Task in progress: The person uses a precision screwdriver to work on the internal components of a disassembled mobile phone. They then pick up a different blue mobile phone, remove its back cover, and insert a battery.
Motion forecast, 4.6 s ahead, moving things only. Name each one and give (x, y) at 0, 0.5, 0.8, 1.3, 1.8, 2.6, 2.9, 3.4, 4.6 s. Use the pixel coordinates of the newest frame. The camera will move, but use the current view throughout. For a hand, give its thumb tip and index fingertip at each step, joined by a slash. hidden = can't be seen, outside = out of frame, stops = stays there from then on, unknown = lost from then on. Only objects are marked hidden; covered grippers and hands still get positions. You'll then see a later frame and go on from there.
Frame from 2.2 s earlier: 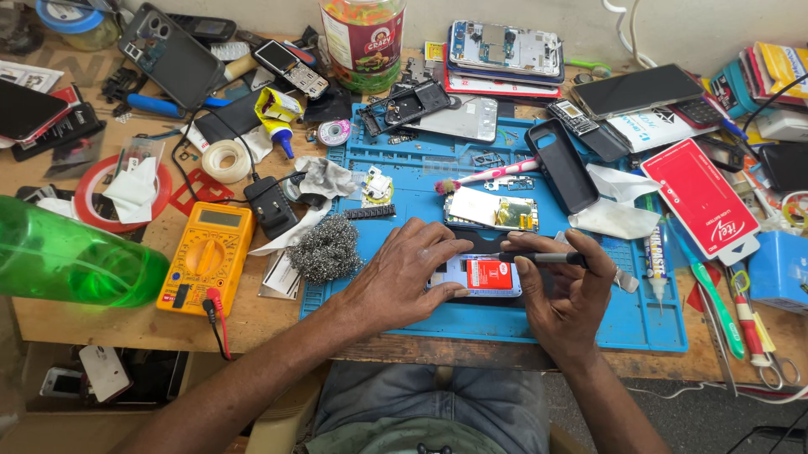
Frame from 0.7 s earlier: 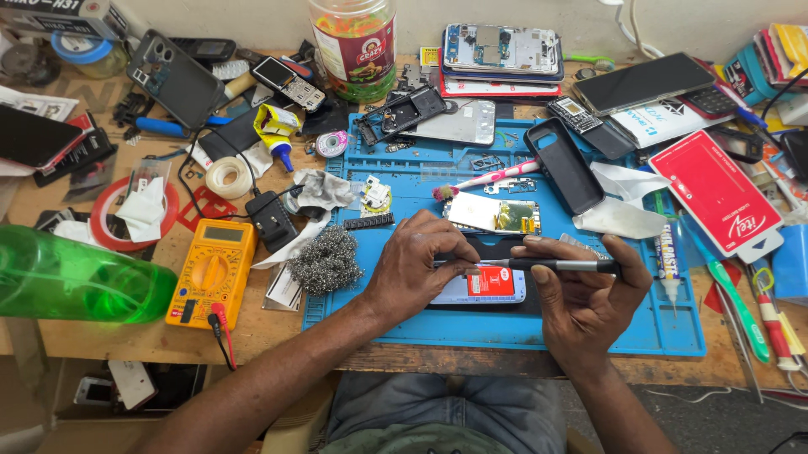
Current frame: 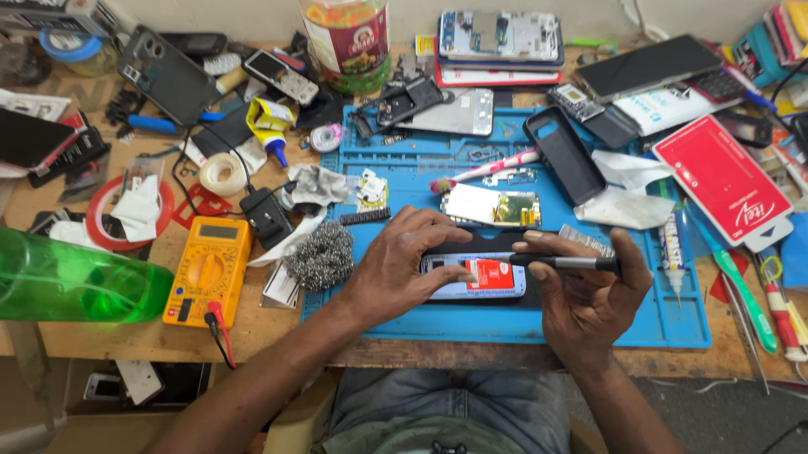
precision screwdriver: (555, 261) (556, 293) (543, 296) (505, 283) (512, 270) (510, 270) (511, 265) (510, 267) (499, 266)
left hand: (466, 283)/(466, 241) (449, 303)/(457, 255) (452, 303)/(459, 257) (451, 300)/(460, 254) (453, 293)/(463, 249) (452, 290)/(461, 249) (451, 293)/(462, 251) (451, 295)/(461, 252) (454, 285)/(462, 244)
right hand: (536, 269)/(612, 230) (525, 301)/(583, 268) (516, 302)/(562, 266) (502, 300)/(505, 255) (485, 277)/(500, 236) (489, 286)/(484, 236) (489, 273)/(508, 229) (491, 275)/(509, 235) (475, 271)/(490, 233)

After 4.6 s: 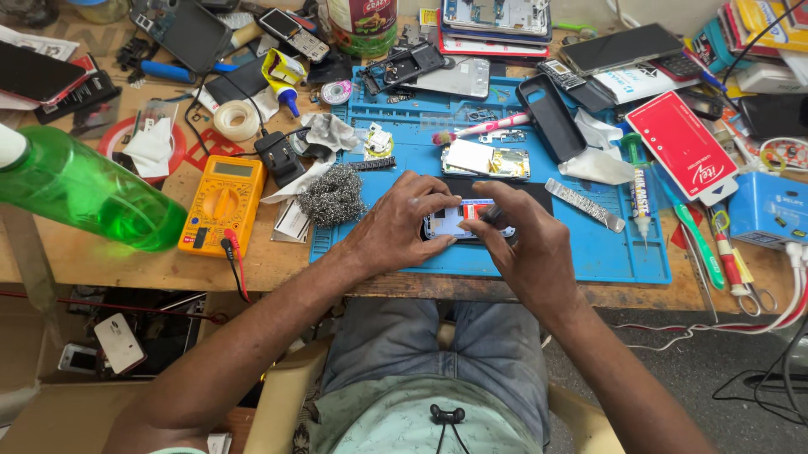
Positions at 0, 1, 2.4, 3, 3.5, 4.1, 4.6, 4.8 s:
precision screwdriver: (492, 214) (520, 213) (504, 214) (502, 216) (499, 218) (483, 214) (481, 215) (494, 216)
left hand: (448, 241)/(457, 203) (448, 237)/(456, 198) (445, 241)/(454, 202) (444, 242)/(454, 203) (443, 242)/(455, 204) (442, 244)/(455, 208) (483, 237)/(468, 225) (483, 238)/(493, 217)
right hand: (469, 222)/(486, 182) (495, 220)/(535, 171) (488, 226)/(518, 185) (482, 229)/(516, 187) (481, 231)/(513, 191) (470, 237)/(480, 184) (480, 227)/(484, 189) (484, 227)/(495, 187)

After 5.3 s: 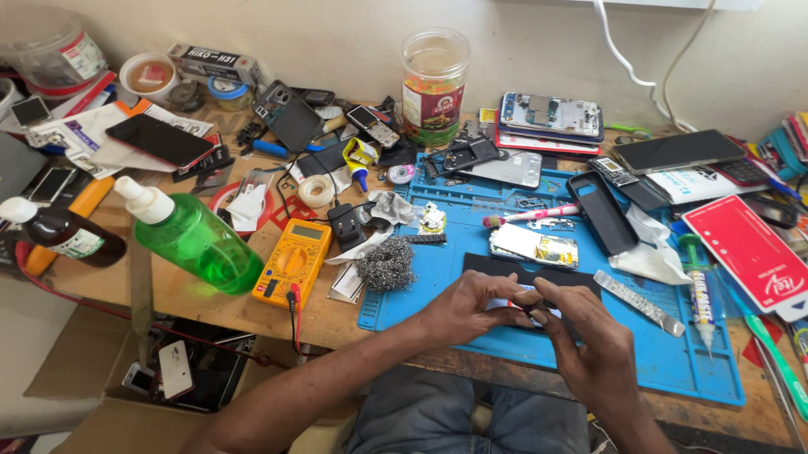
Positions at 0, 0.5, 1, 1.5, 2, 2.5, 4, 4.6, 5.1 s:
precision screwdriver: (537, 306) (533, 310) (537, 323) (535, 321) (559, 304) (590, 300) (599, 297) (602, 306) (597, 305)
left hand: (532, 322)/(540, 304) (539, 336)/(527, 320) (533, 347)/(535, 312) (507, 344)/(518, 296) (494, 333)/(509, 299) (502, 331)/(517, 302) (426, 252)/(431, 239) (390, 218)/(405, 208) (389, 237)/(393, 226)
right hand: (537, 316)/(538, 280) (539, 324)/(542, 285) (533, 339)/(546, 297) (527, 336)/(545, 295) (539, 323)/(568, 268) (560, 314)/(620, 260) (569, 302)/(640, 270) (573, 312)/(645, 281) (574, 308)/(638, 282)

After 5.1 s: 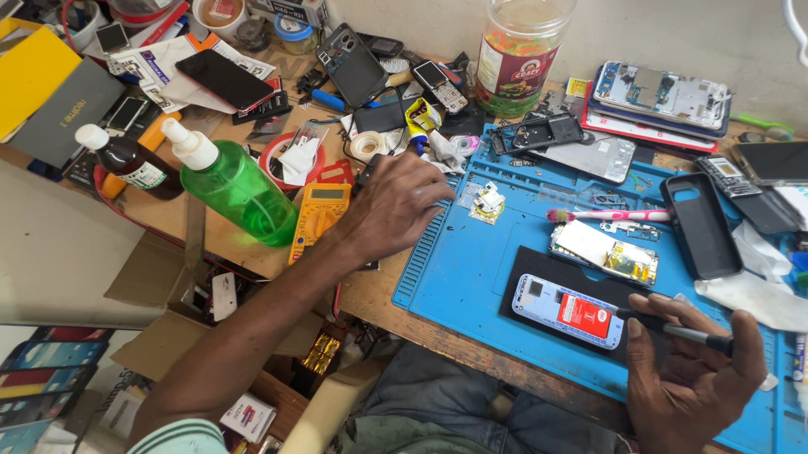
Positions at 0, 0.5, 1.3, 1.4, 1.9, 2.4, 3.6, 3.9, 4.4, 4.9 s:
precision screwdriver: (672, 329) (681, 331) (661, 283) (639, 244) (532, 153) (528, 156) (684, 339) (674, 339) (666, 340) (667, 344)
small white and yellow circuit board: (487, 203) (495, 191) (501, 244) stops
left hand: (441, 211)/(448, 199) (483, 193)/(485, 192) (454, 259)/(484, 237) (454, 273)/(476, 252) (450, 287)/(462, 269) (449, 289)/(459, 272) (538, 332)/(555, 289) (537, 330)/(553, 289) (537, 331)/(553, 292) (537, 326)/(558, 296)
right hand: (639, 325)/(735, 315) (645, 325)/(755, 315) (635, 291)/(731, 247) (604, 249)/(669, 204) (523, 160)/(544, 119) (522, 159)/(542, 121) (667, 330)/(734, 319) (654, 333)/(720, 317) (646, 335)/(708, 318) (646, 339)/(712, 325)

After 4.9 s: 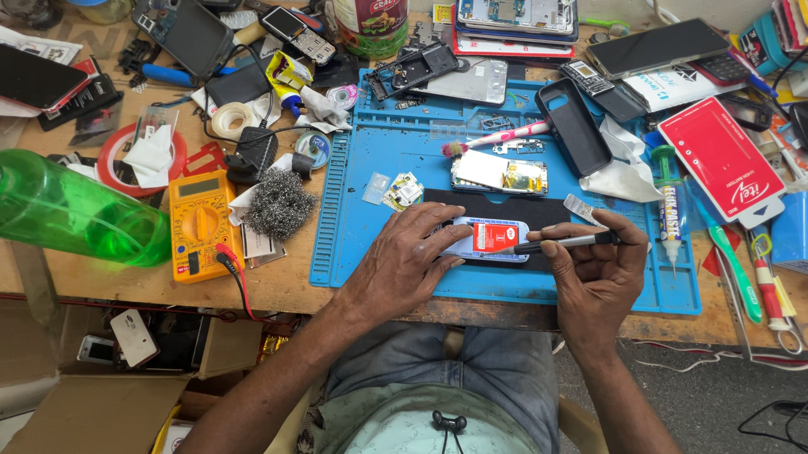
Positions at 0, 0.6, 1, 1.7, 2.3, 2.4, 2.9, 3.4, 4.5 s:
precision screwdriver: (564, 242) (566, 241) (564, 238) (564, 242) (565, 243) (565, 243) (566, 244) (555, 265) (549, 260)
right hand: (548, 243)/(594, 214) (555, 241)/(596, 210) (552, 239)/(590, 204) (551, 243)/(595, 213) (552, 244)/(597, 215) (553, 243)/(599, 215) (553, 243)/(599, 215) (540, 268)/(585, 243) (532, 264)/(575, 237)

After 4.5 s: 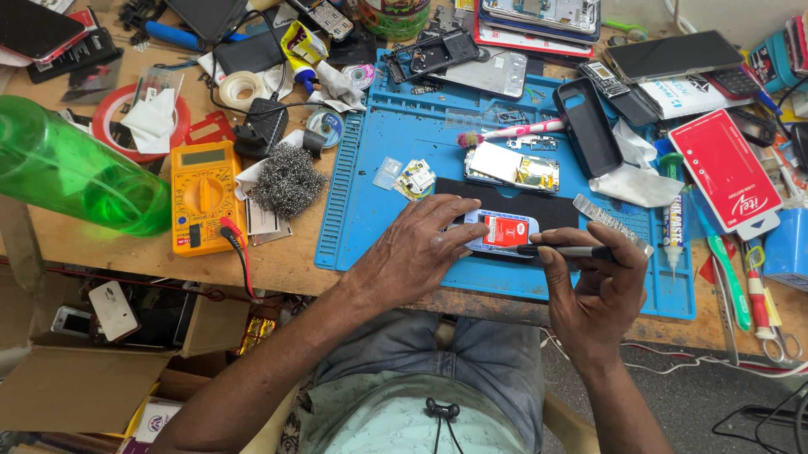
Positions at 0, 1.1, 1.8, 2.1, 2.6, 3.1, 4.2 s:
precision screwdriver: (563, 251) (544, 243) (537, 238) (525, 236) (521, 239) (522, 237) (435, 110)
left hand: (465, 251)/(483, 226) (467, 251)/(482, 226) (463, 251)/(488, 227) (461, 251)/(484, 228) (456, 252)/(479, 231) (452, 253)/(479, 229) (423, 287)/(413, 272)
right hand: (545, 255)/(592, 227) (524, 254)/(555, 216) (513, 247)/(540, 210) (511, 249)/(531, 211) (506, 255)/(519, 218) (503, 252)/(524, 210) (420, 122)/(443, 62)

